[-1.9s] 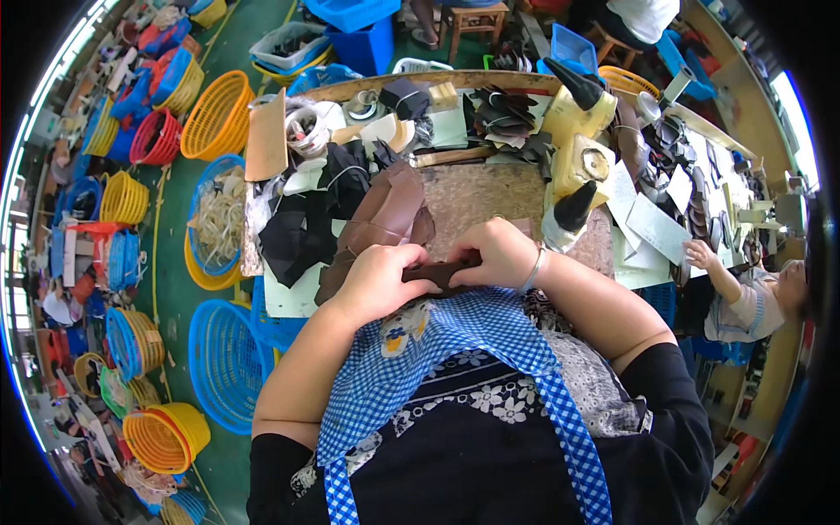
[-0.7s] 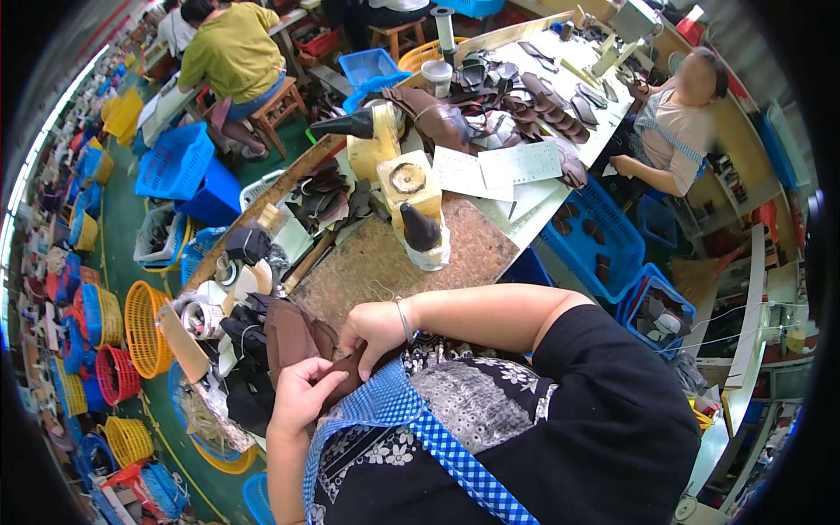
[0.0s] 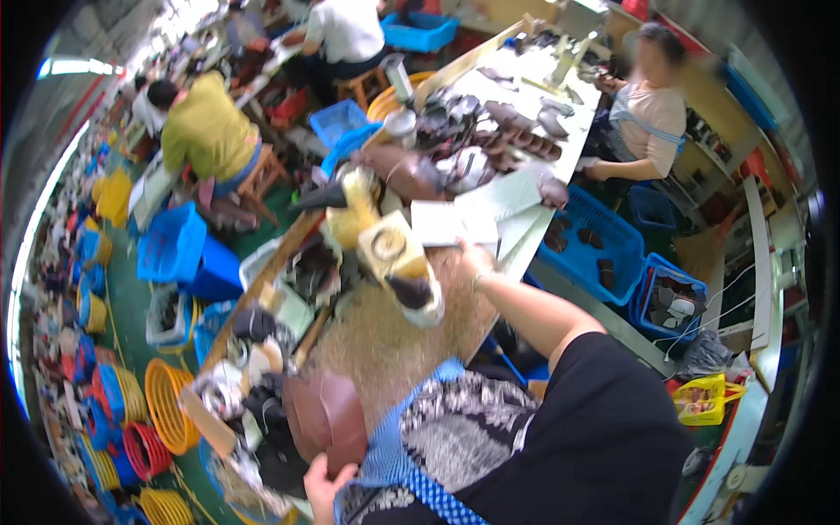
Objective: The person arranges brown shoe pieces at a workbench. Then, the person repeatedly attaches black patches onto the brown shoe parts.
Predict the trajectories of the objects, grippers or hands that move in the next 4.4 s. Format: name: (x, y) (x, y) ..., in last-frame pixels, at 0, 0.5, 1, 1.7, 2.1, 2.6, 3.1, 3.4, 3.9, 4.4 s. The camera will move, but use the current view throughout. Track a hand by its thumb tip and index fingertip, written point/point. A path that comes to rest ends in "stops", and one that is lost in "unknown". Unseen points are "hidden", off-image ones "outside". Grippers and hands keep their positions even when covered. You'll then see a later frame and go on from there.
stack of brown leather shoe pieces: (328, 417) (329, 413) (328, 416) (315, 433) (328, 424) (345, 418) (361, 407) (364, 410) (366, 424) (322, 456)
white rubber band: (386, 352) (386, 352) (386, 352) (386, 352) (386, 352) (386, 352) (386, 352) (382, 355) (393, 368) (383, 376)
left hand: (352, 468)/(344, 459) (349, 458)/(341, 449) (349, 457)/(341, 445) (313, 458)/(306, 453) (324, 441)/(304, 429) (358, 443)/(322, 434) (367, 440)/(342, 423) (364, 438)/(357, 422) (379, 451)/(359, 434) (305, 485)/(312, 452)
right hand: (455, 256)/(457, 241) (450, 249)/(442, 232) (406, 291)/(407, 280) (328, 409)/(302, 382) (375, 414)/(376, 391) (352, 414)/(358, 404) (385, 346)/(386, 335) (387, 357)/(387, 346) (400, 366)/(400, 355) (391, 371)/(389, 363)

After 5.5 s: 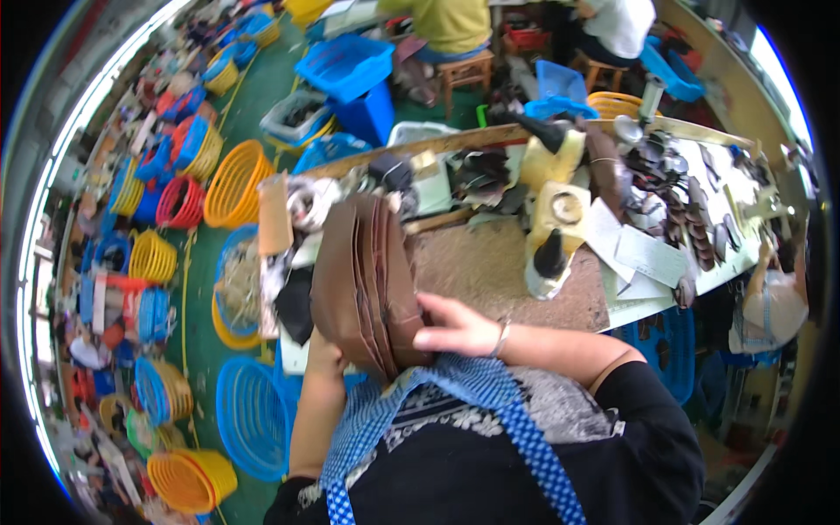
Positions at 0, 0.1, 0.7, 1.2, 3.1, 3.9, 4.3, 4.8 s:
stack of brown leather shoe pieces: (369, 286) (368, 293) (390, 282) (379, 296) (301, 481) (350, 450) (367, 414) (404, 337)
left hand: (337, 327)/(350, 273) (340, 342)/(343, 298) (366, 335)/(370, 273) (374, 333)/(363, 254) (313, 507)/(290, 464) (305, 490)/(337, 426) (341, 412)/(368, 378) (384, 381)/(384, 331)
right hand: (410, 338)/(397, 309) (395, 342)/(394, 299) (420, 304)/(410, 301) (412, 338)/(395, 328) (256, 358)/(243, 348) (464, 402)/(434, 422) (468, 334)/(455, 345) (443, 315)/(429, 306)

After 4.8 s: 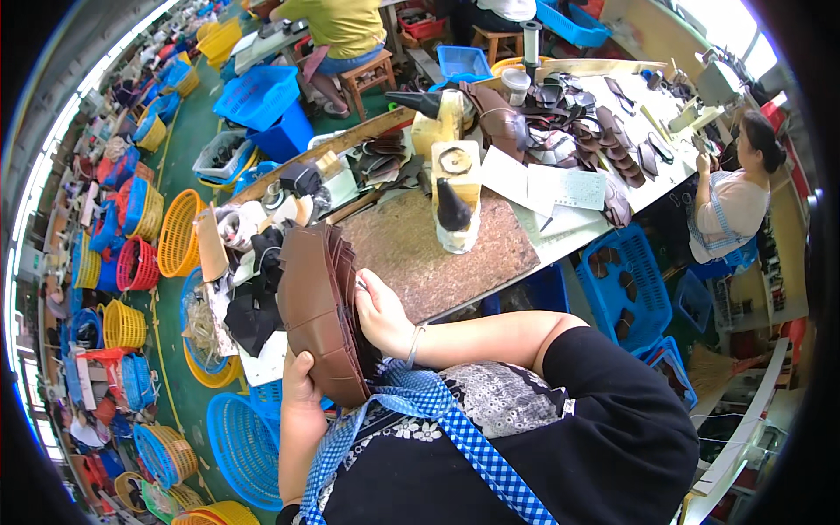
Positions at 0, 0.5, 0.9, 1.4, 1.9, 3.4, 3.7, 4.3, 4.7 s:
stack of brown leather shoe pieces: (323, 312) (264, 322) (248, 273) (293, 258) (318, 307) (555, 83) (569, 88) (479, 116) (486, 118)
white rubber band: hidden hidden hidden hidden (334, 242) (548, 54) (564, 58) (476, 87) (483, 91)
left hand: (306, 352)/(308, 312) (224, 341)/(249, 327) (206, 290)/(231, 247) (256, 306)/(288, 246) (311, 363)/(319, 313) (313, 303)/(310, 296) (315, 311)/(311, 304) (322, 311)/(318, 305) (326, 309)/(321, 303)
right hand: (355, 285)/(342, 281) (520, 196)/(521, 200) (371, 264)/(366, 252) (291, 318)/(275, 253) (361, 300)/(326, 211) (580, 75)/(563, 76) (595, 79)/(576, 80) (495, 107)/(505, 113) (520, 150)/(530, 149)

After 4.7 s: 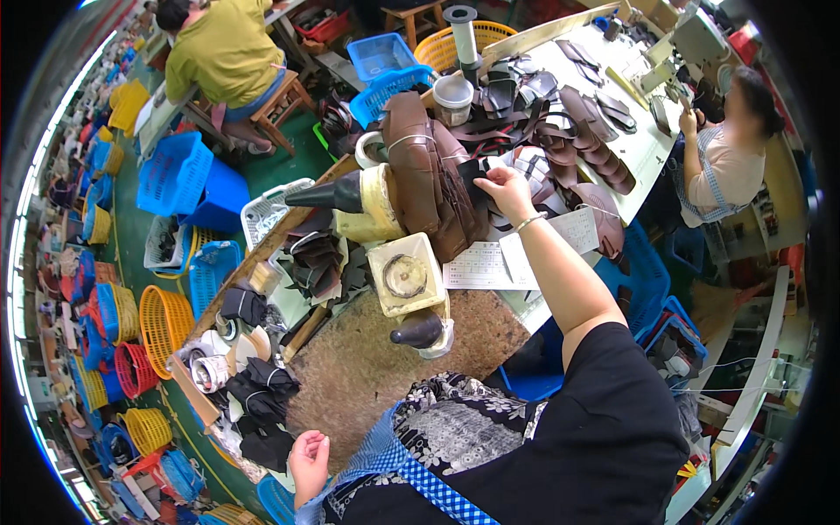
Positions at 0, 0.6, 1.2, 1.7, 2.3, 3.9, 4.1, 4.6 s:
black fabric patch: (474, 179) (492, 169) (505, 174) (357, 337) hidden hidden hidden hidden
second stack of brown leather shoe pieces: hidden hidden hidden hidden hidden (310, 473) (310, 482) (284, 474)
white rubber band: hidden hidden hidden hidden hidden (312, 445) (317, 468) (298, 463)
left hand: (326, 441)/(319, 434) (331, 438)/(325, 434) (336, 435)/(329, 430) (349, 356)/(346, 331) (320, 396)/(308, 391) (319, 450)/(287, 432) (357, 476)/(332, 435) (321, 467)/(305, 436)
right hand: (476, 184)/(488, 176) (494, 159)/(495, 156) (521, 163)/(517, 162) (395, 376)/(370, 378) (515, 117)/(521, 123) (354, 444)/(339, 449) (351, 466)/(336, 473) (341, 418)/(330, 413)

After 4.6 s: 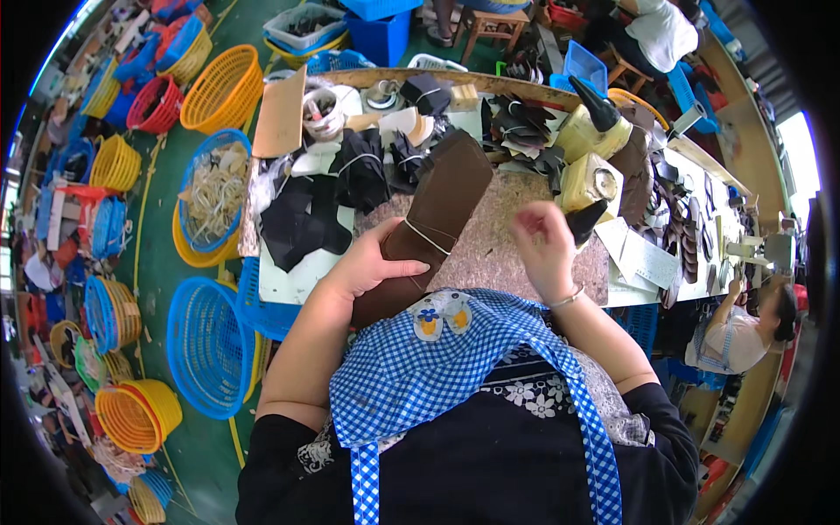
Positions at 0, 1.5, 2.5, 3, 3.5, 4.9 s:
second stack of brown leather shoe pieces: (427, 230) (424, 242) (450, 238) stops
white rubber band: (427, 238) (509, 187) stops
black fabric patch: hidden hidden (360, 235) (389, 243) (400, 245) (417, 229)
left hand: (423, 267)/(419, 229) (402, 252)/(390, 237) (364, 241)/(359, 235) (406, 260)/(393, 252) (390, 252)/(388, 258) (393, 232)/(390, 226)
right hand: (512, 228)/(521, 213) (454, 259)/(438, 212) (372, 266)/(363, 229) (397, 295)/(386, 231) (403, 265)/(398, 234) (443, 202)/(438, 207)

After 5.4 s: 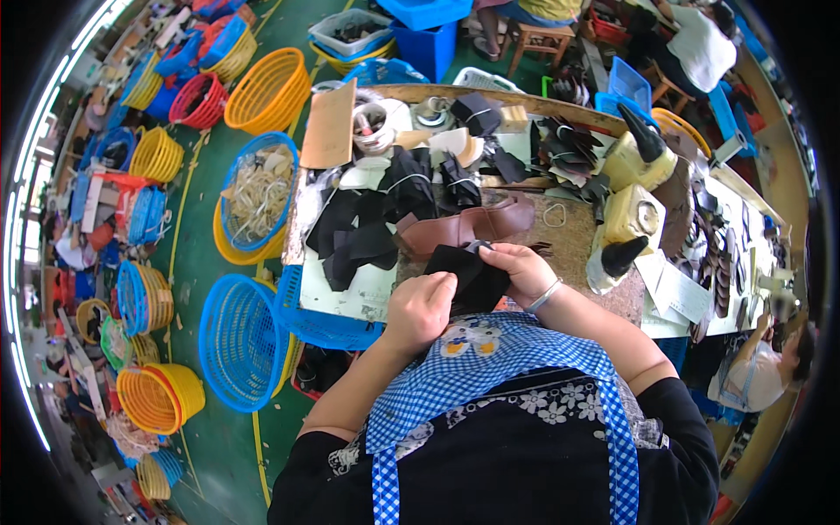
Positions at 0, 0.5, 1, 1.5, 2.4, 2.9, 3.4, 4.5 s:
black fabric patch: (467, 276) (468, 271) (369, 259) (330, 258) hidden hidden hidden hidden
brown leather shoe piece: hidden hidden hidden hidden (449, 302) (475, 305) (475, 303) (559, 180)
left hand: (450, 293)/(450, 277) (434, 268)/(413, 222) (368, 266)/(361, 257) (322, 262)/(316, 259) (429, 247)/(426, 234) (467, 297)/(465, 282) (479, 320)/(465, 289) (348, 218)/(333, 207)
right hand: (484, 248)/(473, 253) (470, 259)/(474, 248) (485, 234)/(479, 220) (484, 220)/(484, 215) (482, 303)/(471, 291) (498, 317)/(491, 283) (500, 320)/(503, 291) (564, 196)/(574, 190)

